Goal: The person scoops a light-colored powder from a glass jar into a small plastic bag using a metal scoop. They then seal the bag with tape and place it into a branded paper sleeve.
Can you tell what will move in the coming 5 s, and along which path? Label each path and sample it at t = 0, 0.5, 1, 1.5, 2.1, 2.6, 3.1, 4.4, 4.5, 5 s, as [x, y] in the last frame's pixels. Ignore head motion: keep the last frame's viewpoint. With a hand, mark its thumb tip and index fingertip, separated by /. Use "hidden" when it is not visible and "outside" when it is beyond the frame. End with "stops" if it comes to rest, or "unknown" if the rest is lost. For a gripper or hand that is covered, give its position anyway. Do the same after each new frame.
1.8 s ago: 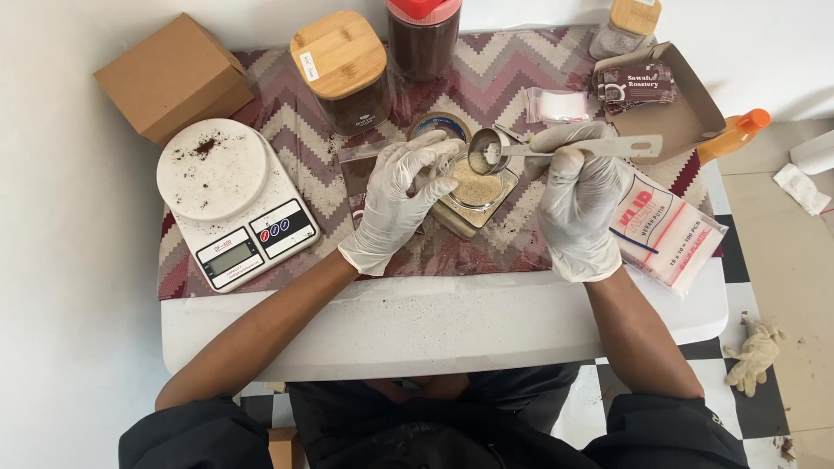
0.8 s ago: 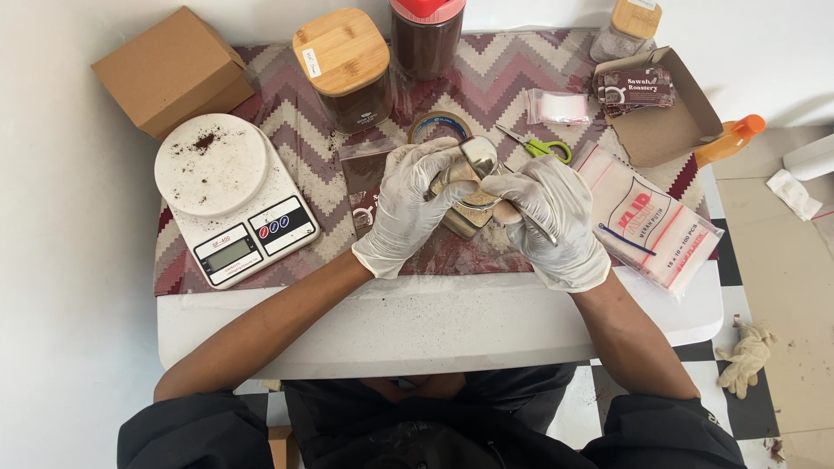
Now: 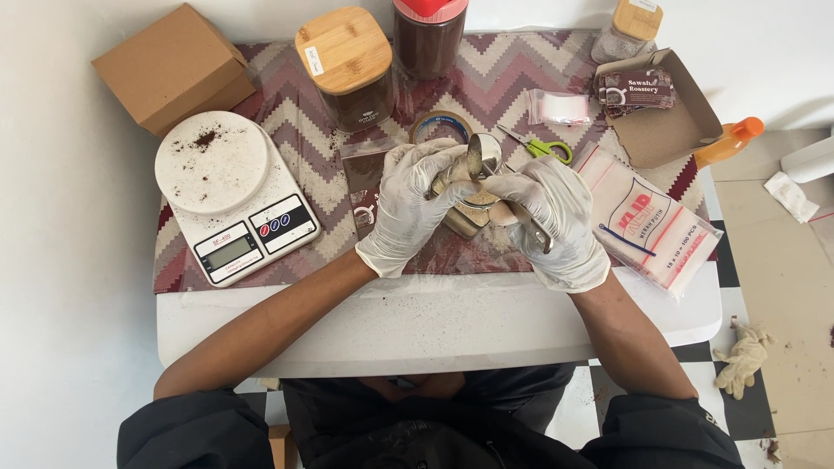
metal measuring scoop: [506, 193] [504, 192] [508, 192] [529, 185] [528, 191] [507, 195] [508, 196] [548, 166] [536, 171] [509, 189]
right hand: [490, 205]/[489, 181] [489, 201]/[489, 180] [494, 177]/[506, 177] [516, 190]/[515, 174] [515, 189]/[512, 177] [489, 212]/[489, 183] [483, 228]/[487, 191] [541, 168]/[531, 159] [542, 171]/[527, 163] [490, 208]/[495, 187]

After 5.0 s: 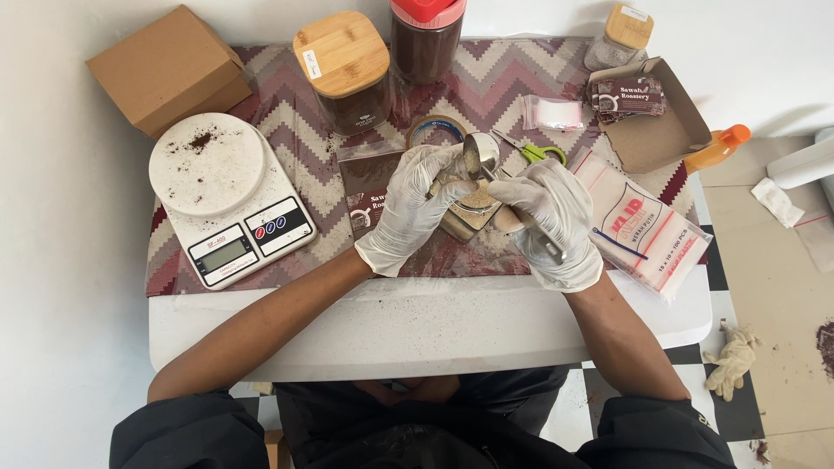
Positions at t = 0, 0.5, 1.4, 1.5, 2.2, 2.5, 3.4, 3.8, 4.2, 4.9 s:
metal measuring scoop: [506, 193] [500, 203] [493, 205] [493, 205] [489, 208] [489, 209] [487, 208] [485, 207] [550, 164] [503, 157]
small clear plastic bag: [450, 173] [447, 175] [445, 174] [445, 175] [444, 175] [442, 175] [441, 174] [439, 175] [456, 159] [428, 158]
left hand: [474, 184]/[461, 149] [473, 182]/[461, 147] [471, 183]/[454, 150] [470, 183]/[453, 150] [469, 183]/[454, 157] [466, 184]/[450, 159] [465, 184]/[449, 157] [464, 183]/[451, 161] [444, 161]/[469, 142] [408, 149]/[437, 130]
right hand: [486, 211]/[491, 191] [483, 223]/[484, 199] [472, 234]/[488, 208] [474, 234]/[487, 209] [479, 237]/[480, 210] [475, 244]/[484, 215] [486, 250]/[487, 215] [484, 240]/[480, 206] [577, 180]/[557, 163] [497, 149]/[487, 168]

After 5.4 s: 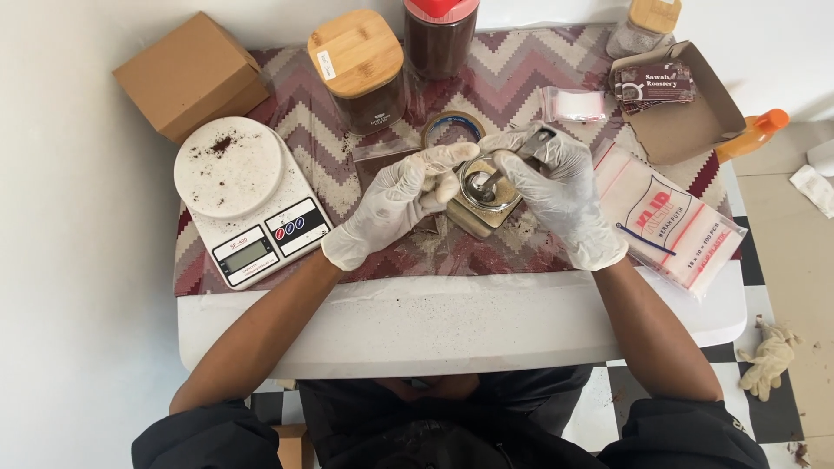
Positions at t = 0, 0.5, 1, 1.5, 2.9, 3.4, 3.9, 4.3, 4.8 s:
metal measuring scoop: [508, 163] [510, 175] [509, 180] [510, 181] [513, 184] [513, 178] [518, 156] [510, 164] [554, 135]
small clear plastic bag: [443, 181] [449, 188] [451, 184] [455, 183] [461, 187] [456, 176] [434, 162] [433, 164] [439, 169]
left hand: [426, 163]/[459, 157] [438, 166]/[470, 190] [449, 166]/[478, 182] [454, 169]/[480, 177] [457, 192]/[466, 188] [457, 187]/[459, 163] [454, 173]/[449, 149] [455, 173]/[448, 149] [459, 186]/[454, 157]
right hand: [485, 148]/[489, 140] [457, 189]/[477, 161] [465, 186]/[479, 160] [452, 188]/[467, 170] [451, 193]/[464, 179] [465, 173]/[474, 155] [521, 139]/[509, 155] [515, 146]/[503, 168] [585, 93]/[563, 118]

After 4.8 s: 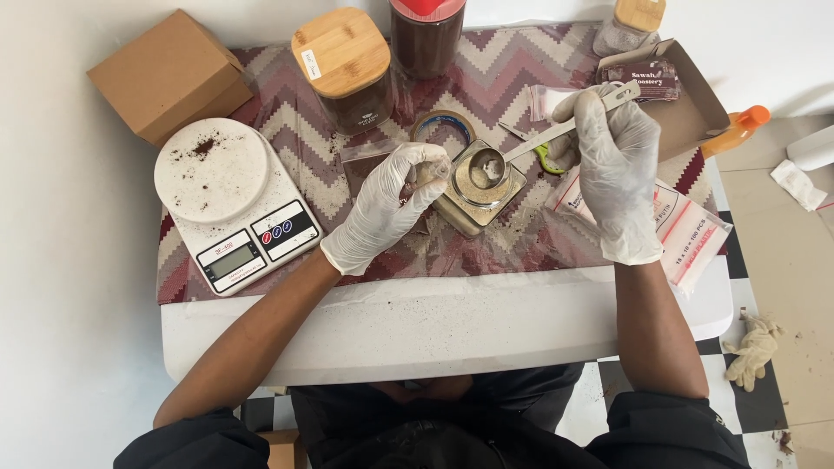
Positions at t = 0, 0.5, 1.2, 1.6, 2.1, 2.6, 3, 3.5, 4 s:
metal measuring scoop: [545, 135] [543, 134] [577, 138] [557, 152] [529, 174] [522, 180] [517, 180] [507, 186] [500, 190]
small clear plastic bag: [430, 171] [426, 171] [463, 170] [459, 169] [454, 168] stops
left hand: [450, 188]/[444, 158] [449, 182]/[434, 152] [474, 174]/[458, 146] [475, 172]/[457, 142] [479, 173]/[456, 140] [482, 175]/[456, 141] [477, 175]/[447, 139] [478, 175]/[453, 141] [477, 178]/[454, 141]
right hand: [575, 93]/[554, 117] [591, 102]/[567, 119] [629, 107]/[603, 126] [602, 132]/[580, 142] [565, 157]/[553, 161] [540, 176]/[539, 172] [523, 178]/[540, 167] [512, 221]/[517, 191] [504, 214]/[513, 191]

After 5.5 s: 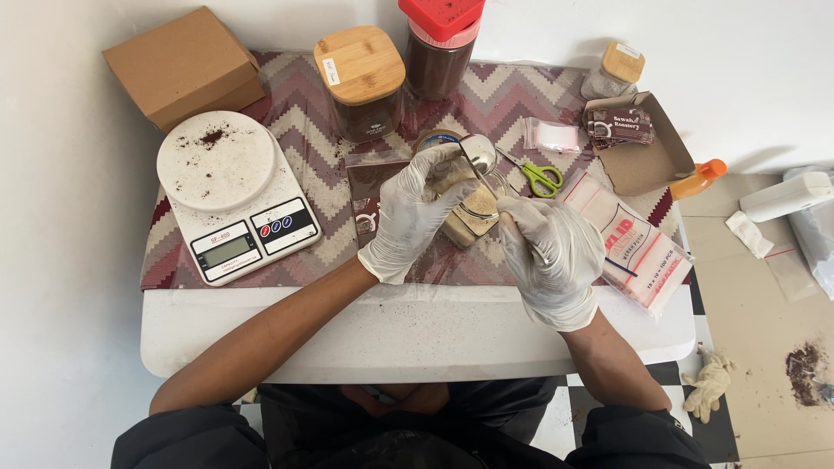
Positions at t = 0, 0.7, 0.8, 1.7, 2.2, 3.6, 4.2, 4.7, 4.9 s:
metal measuring scoop: [498, 198] [541, 158] [539, 159] [503, 188] [534, 163] [531, 168] [525, 177] [508, 187] [503, 194]
small clear plastic bag: [451, 173] [427, 159] [421, 163] [421, 161] [438, 173] [443, 178] stops
left hand: [479, 184]/[461, 150] [451, 166]/[440, 132] [447, 167]/[435, 138] [438, 165]/[434, 137] [453, 188]/[453, 152] [454, 179]/[451, 169] [468, 185]/[457, 164] [466, 191]/[450, 152] [471, 199]/[446, 171]
right hand: [510, 220]/[502, 203] [579, 134]/[556, 150] [577, 136]/[553, 152] [500, 174]/[494, 188] [566, 128]/[533, 154] [569, 151]/[538, 161] [560, 166]/[538, 169] [550, 194]/[553, 207] [522, 203]/[514, 194]

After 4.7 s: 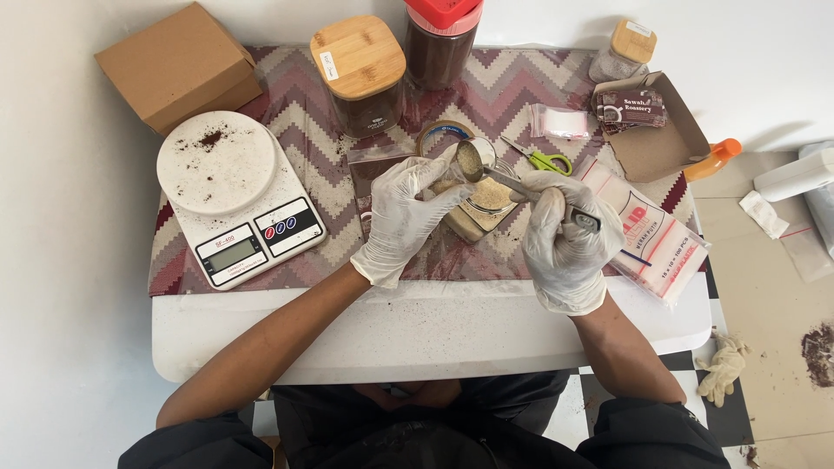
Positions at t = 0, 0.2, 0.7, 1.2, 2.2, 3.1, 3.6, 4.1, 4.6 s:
metal measuring scoop: [519, 186] [513, 191] [538, 179] [547, 181] [524, 184] [527, 186] [525, 187] [573, 167] [589, 154]
small clear plastic bag: [447, 176] [446, 175] [460, 169] [477, 161] [473, 160] [474, 160] [474, 160] [475, 164] [454, 150]
left hand: [473, 187]/[456, 148] [478, 194]/[451, 166] [491, 187]/[471, 153] [493, 160]/[488, 145] [512, 177]/[486, 154] [505, 177]/[489, 147] [502, 172]/[490, 145] [505, 182]/[486, 155] [482, 167]/[480, 134]
right hand: [563, 191]/[569, 208] [533, 199]/[524, 190] [552, 179]/[537, 175] [568, 189]/[574, 174] [523, 215]/[535, 181] [527, 194]/[540, 184] [534, 194]/[541, 189] [617, 154]/[586, 166] [645, 130]/[605, 142]

